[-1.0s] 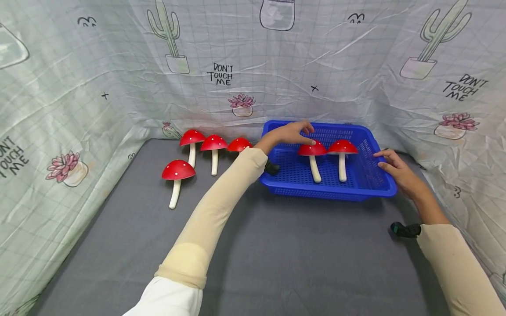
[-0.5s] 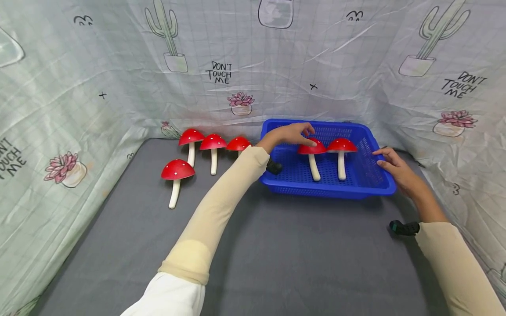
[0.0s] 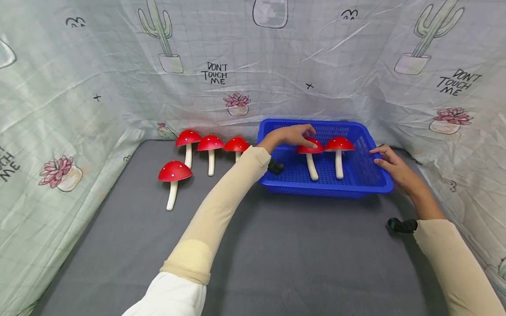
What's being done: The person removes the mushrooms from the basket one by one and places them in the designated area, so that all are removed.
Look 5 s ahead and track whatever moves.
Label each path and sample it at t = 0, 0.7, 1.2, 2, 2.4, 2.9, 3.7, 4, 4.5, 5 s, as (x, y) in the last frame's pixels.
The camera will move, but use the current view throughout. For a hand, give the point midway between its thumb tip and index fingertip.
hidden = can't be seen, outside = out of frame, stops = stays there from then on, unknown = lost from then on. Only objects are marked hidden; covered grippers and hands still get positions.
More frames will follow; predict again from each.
red-capped toy mushroom: (310, 157) (310, 159) (310, 160) (309, 148) (308, 147) (306, 147) (295, 145) (288, 146) (272, 150) (248, 161)
left hand: (315, 141) (316, 145) (315, 147) (316, 135) (315, 132) (312, 132) (300, 129) (293, 129) (276, 133) (252, 146)

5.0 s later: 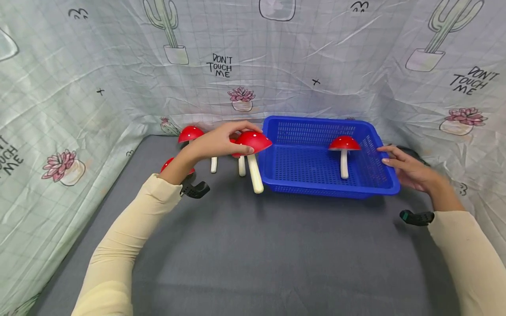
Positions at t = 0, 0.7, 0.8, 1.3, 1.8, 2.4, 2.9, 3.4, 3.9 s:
red-capped toy mushroom: (251, 157) (227, 168) (227, 169) (217, 178) (214, 178) (214, 180) (211, 182) stops
left hand: (256, 142) (232, 155) (231, 156) (223, 167) (221, 168) (221, 171) (218, 174) stops

